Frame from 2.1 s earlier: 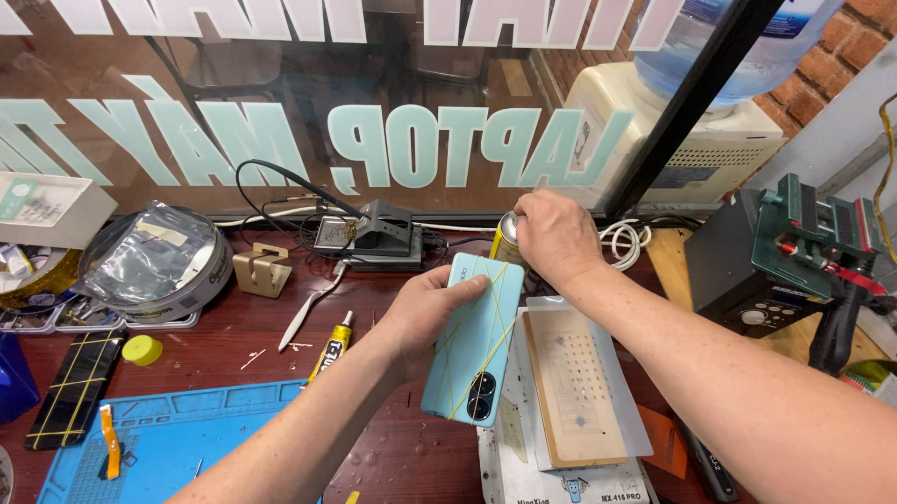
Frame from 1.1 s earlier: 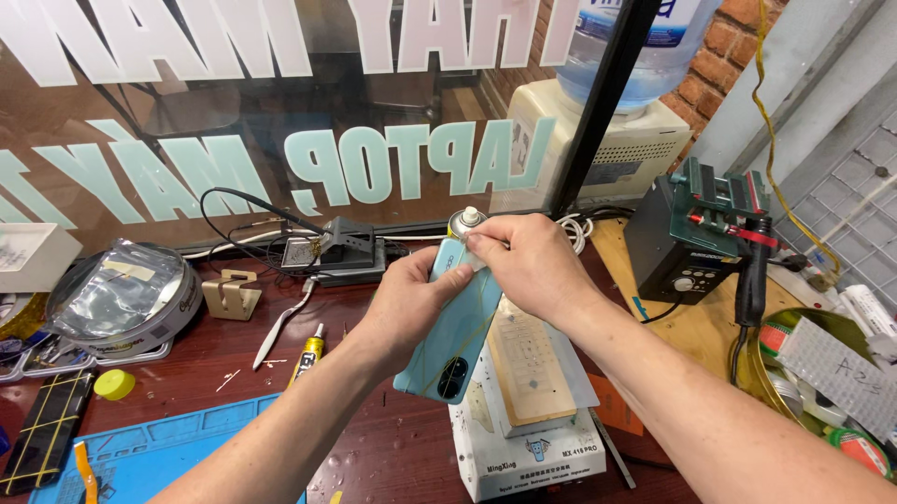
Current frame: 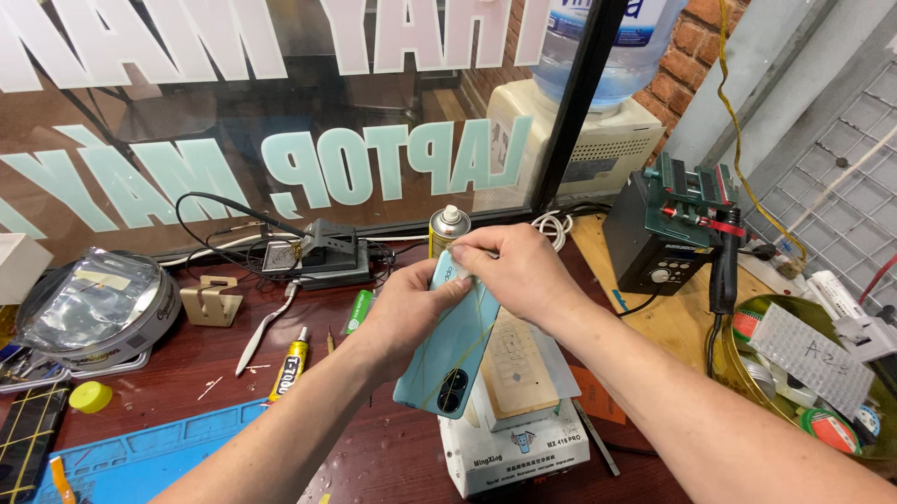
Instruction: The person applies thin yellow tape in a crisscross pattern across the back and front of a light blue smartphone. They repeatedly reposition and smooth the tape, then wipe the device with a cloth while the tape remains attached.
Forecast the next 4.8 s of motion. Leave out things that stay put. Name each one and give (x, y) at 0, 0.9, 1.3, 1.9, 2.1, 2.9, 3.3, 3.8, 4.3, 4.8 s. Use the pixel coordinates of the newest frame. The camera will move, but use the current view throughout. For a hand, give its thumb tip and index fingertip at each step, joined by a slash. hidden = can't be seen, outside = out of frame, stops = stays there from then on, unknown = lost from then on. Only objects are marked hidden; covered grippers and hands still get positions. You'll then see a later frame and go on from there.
light blue smartphone with yellow bands: (448, 337) (456, 322) (510, 313) (503, 325) (496, 333) stops
small gray-white wiping cloth: (462, 267) (497, 237) (463, 258) (446, 308) (454, 315) (450, 315) (452, 316) (458, 313) stops
left hand: (468, 281)/(477, 285) (446, 264)/(462, 265) (486, 307)/(487, 299) (478, 324)/(481, 317) (483, 327)/(487, 317) (481, 325)/(488, 322) (482, 328)/(488, 322) (483, 323)/(483, 319) (484, 330)/(488, 309) (484, 326)/(485, 317)
right hand: (462, 248)/(459, 249) (503, 231)/(485, 247) (471, 263)/(466, 257) (457, 307)/(454, 300) (461, 310)/(459, 299) (457, 311)/(457, 302) (458, 316)/(458, 306) (462, 314)/(460, 308) (457, 311)/(456, 304) (466, 310)/(465, 303)

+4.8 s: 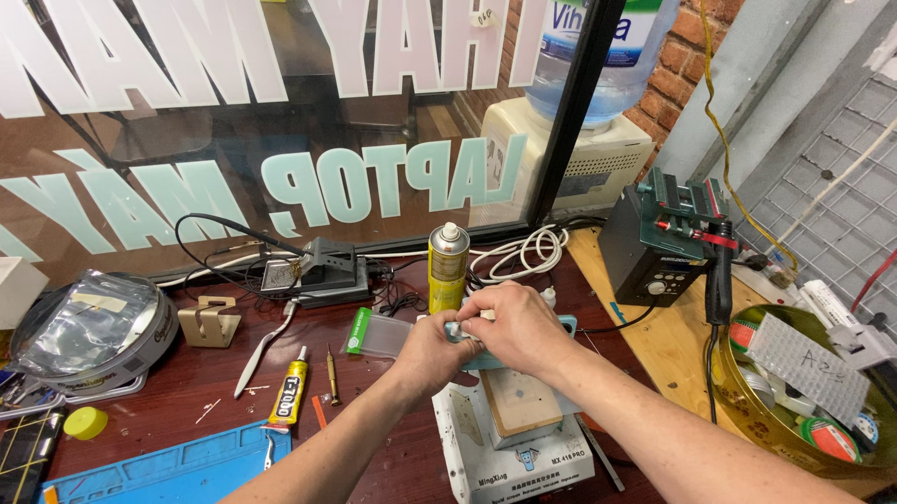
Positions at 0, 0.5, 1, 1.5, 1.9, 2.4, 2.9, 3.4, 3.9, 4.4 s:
small gray-white wiping cloth: (461, 332) (457, 330) (465, 332) (509, 303) (504, 319) (486, 318) (498, 315) (528, 298) (543, 303) (544, 302)
right hand: (466, 326)/(465, 319) (468, 325)/(464, 319) (470, 329)/(466, 324) (515, 299)/(508, 291) (503, 317)/(500, 312) (493, 315)/(492, 311) (497, 314)/(494, 310) (529, 290)/(525, 285) (543, 310)/(537, 301) (542, 313)/(540, 307)

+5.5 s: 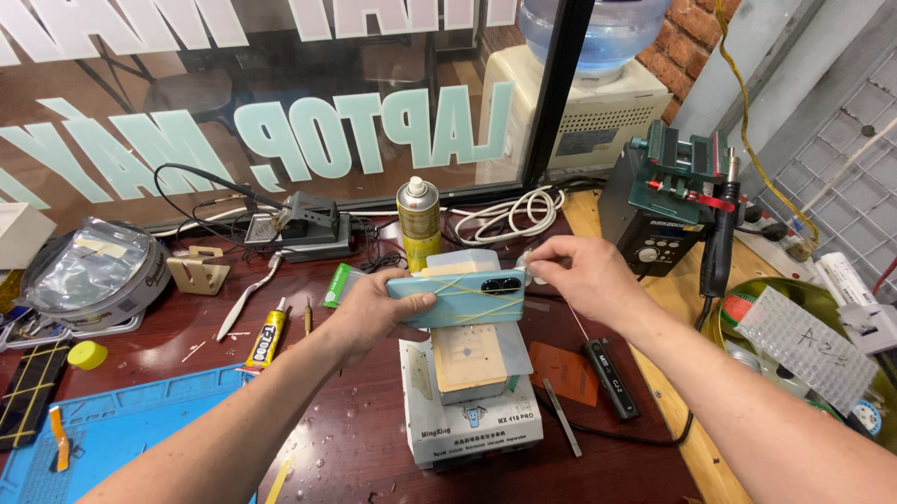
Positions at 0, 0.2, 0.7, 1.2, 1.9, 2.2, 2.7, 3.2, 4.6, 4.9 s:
light blue smartphone with yellow bands: (455, 300) (461, 300) (490, 271) (481, 267) (487, 276) (476, 291) (459, 326) (449, 335) (462, 319) (463, 304)
small gray-white wiping cloth: (528, 263) (533, 257) (556, 271) (538, 259) (547, 287) (559, 299) (475, 285) (441, 305) (489, 272) (475, 269)
left hand: (431, 298)/(432, 285) (437, 297)/(439, 284) (456, 294)/(446, 268) (454, 294)/(448, 275) (438, 269)/(417, 236) (424, 290)/(447, 282) (413, 308)/(439, 315) (382, 280)/(441, 310) (434, 319)/(439, 308) (445, 307)/(453, 290)
right hand: (536, 271)/(534, 266) (542, 257)/(534, 252) (559, 265)/(549, 236) (522, 257)/(523, 221) (546, 257)/(532, 238) (548, 265)/(532, 259) (471, 285)/(474, 281) (443, 304)/(450, 298) (486, 268)/(492, 263) (473, 266)/(470, 261)

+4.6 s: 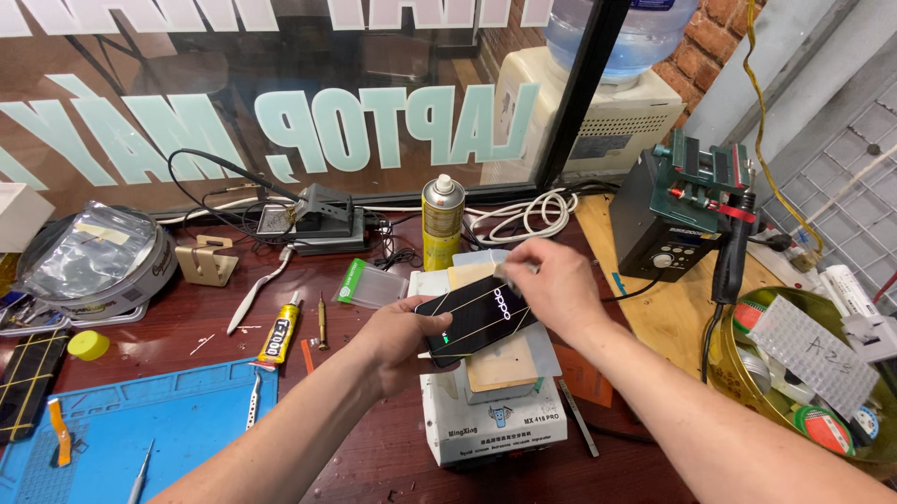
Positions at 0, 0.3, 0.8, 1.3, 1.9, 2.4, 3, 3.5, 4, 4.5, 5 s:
light blue smartphone with yellow bands: (475, 318) (476, 303) (472, 307) (483, 304) (479, 308) (480, 306) (510, 297) (511, 299) (507, 299) (527, 260) (514, 268)
small gray-white wiping cloth: (505, 272) (493, 268) (473, 294) (498, 288) (482, 295) (482, 296) (541, 269) (539, 280) (530, 285) (549, 209) (562, 208)
left hand: (447, 317)/(451, 306) (459, 305)/(467, 289) (473, 314)/(461, 297) (470, 316)/(457, 306) (469, 314)/(457, 305) (463, 318)/(449, 310) (495, 313)/(477, 306) (496, 310)/(488, 307) (495, 311)/(488, 307) (530, 265)/(534, 262) (526, 261)/(515, 258)
right hand: (502, 268)/(507, 263) (491, 266)/(487, 260) (482, 288)/(482, 281) (498, 287)/(496, 278) (491, 292)/(491, 286) (490, 293)/(490, 287) (546, 262)/(546, 257) (545, 283)/(536, 277) (535, 284)/(525, 273) (557, 208)/(546, 198) (575, 182)/(570, 169)

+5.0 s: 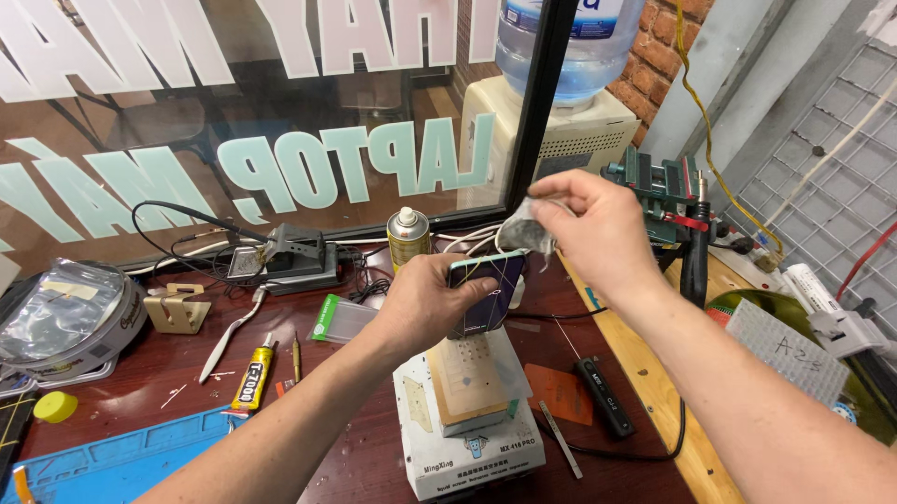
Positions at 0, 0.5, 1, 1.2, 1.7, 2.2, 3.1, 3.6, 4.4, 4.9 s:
light blue smartphone with yellow bands: (484, 293) (481, 296) (481, 293) (478, 291) (458, 291) (429, 307) (451, 302) (439, 355) (451, 349) (461, 343)
small gray-white wiping cloth: (524, 231) (475, 263) (515, 269) (517, 267) (495, 290) (467, 304) (516, 291) (495, 307) (451, 328) (427, 352)
left hand: (494, 285)/(485, 282) (494, 286)/(485, 286) (492, 283)/(486, 286) (488, 281)/(484, 286) (462, 287)/(465, 285) (415, 315)/(423, 306) (424, 325)/(435, 299) (397, 389)/(409, 336) (368, 317)/(427, 334) (348, 306)/(432, 331)
right hand: (533, 206)/(528, 194) (496, 262)/(484, 253) (518, 256)/(510, 250) (515, 245)/(505, 242) (496, 278)/(488, 269) (466, 293)/(457, 284) (524, 286)/(524, 278) (498, 297)/(496, 296) (457, 334)/(454, 327) (426, 345)/(422, 344)

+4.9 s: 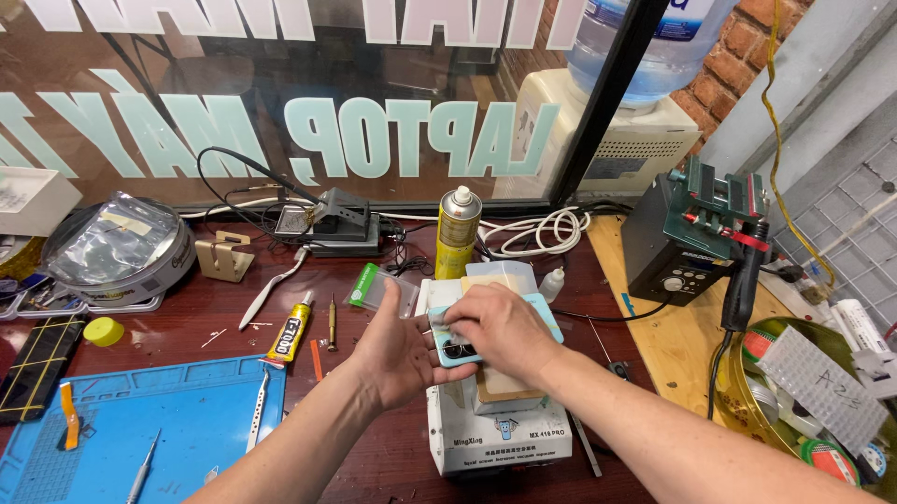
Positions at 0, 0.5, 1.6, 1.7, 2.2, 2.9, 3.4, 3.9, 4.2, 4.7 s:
small gray-white wiping cloth: (457, 333) (418, 312) (436, 296) (445, 300) (451, 305) (448, 311) (470, 283) (456, 312) (459, 311) (456, 320)
left hand: (385, 277)/(462, 313) (451, 331)/(458, 323) (469, 322)/(476, 311) stops
right hand: (458, 326)/(453, 324) (433, 312)/(429, 306) (443, 290)/(446, 287) (449, 290)/(453, 288) (454, 294)/(459, 290) (452, 297)/(455, 297) (474, 289)/(477, 288) (459, 302)/(453, 294) (460, 304)/(459, 301) (459, 305)/(458, 300)

